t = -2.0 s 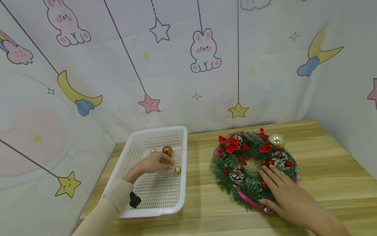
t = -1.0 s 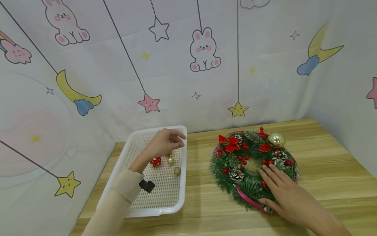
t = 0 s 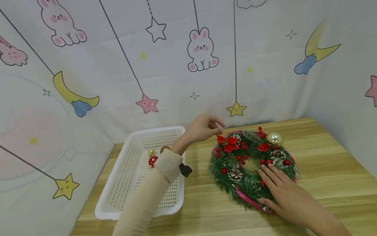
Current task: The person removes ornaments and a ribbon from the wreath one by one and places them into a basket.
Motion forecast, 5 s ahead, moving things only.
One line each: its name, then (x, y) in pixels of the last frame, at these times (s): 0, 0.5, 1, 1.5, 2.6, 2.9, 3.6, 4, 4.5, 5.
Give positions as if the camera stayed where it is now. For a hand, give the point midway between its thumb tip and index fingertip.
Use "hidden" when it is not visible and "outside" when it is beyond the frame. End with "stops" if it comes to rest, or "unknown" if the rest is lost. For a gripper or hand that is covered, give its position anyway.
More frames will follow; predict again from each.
large gold ball ornament: (274, 139) (274, 139) (274, 139) (274, 139) (276, 138) (272, 125) (264, 118) (261, 118) (257, 117) (248, 111)
left hand: (220, 130) (239, 131) (258, 135) (267, 137) (274, 137) (268, 125) (259, 118) (256, 118) (251, 116) (244, 111)

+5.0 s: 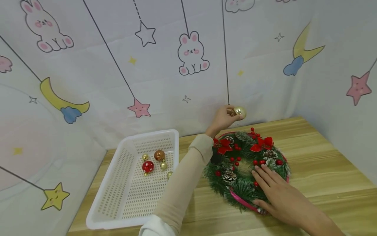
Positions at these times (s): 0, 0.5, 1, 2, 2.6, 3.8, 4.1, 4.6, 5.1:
large gold ball ornament: (239, 113) (227, 113) (209, 117) (168, 145) (156, 158) (158, 178) stops
left hand: (236, 113) (225, 115) (206, 117) (164, 145) (152, 158) (155, 176) (155, 176) (154, 175) (152, 167)

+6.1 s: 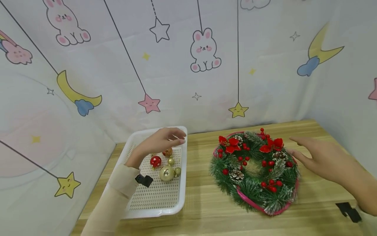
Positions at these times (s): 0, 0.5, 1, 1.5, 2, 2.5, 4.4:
pink ribbon: (285, 207) (285, 207) (285, 207) (285, 207) (285, 207) (298, 169) (293, 152)
left hand: (182, 139) (199, 130) (216, 128) (219, 128) (224, 133) stops
right hand: (283, 145) (285, 137) (284, 143) (287, 152) (285, 153) (285, 148) (265, 125)

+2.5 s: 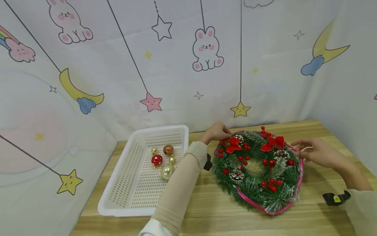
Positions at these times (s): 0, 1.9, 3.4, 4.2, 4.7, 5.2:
pink ribbon: (301, 172) (297, 154) (286, 142) (326, 148) hidden (299, 168)
left hand: (228, 135) (228, 133) (222, 134) (239, 134) (252, 129) (240, 128)
right hand: (288, 148) (267, 125) (250, 124) (258, 112) (261, 136) (310, 185)

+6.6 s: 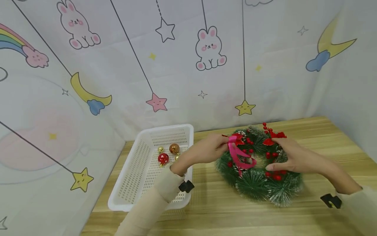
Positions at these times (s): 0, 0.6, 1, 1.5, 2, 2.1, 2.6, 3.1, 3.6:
pink ribbon: (237, 153) (198, 127) (177, 115) (153, 117) (145, 139) (147, 142) (158, 155) (158, 176) hidden
left hand: (226, 147) (188, 116) (166, 98) (147, 97) (140, 121) (142, 125) (156, 140) (160, 160) unknown
right hand: (263, 150) (266, 158) (266, 158) unknown

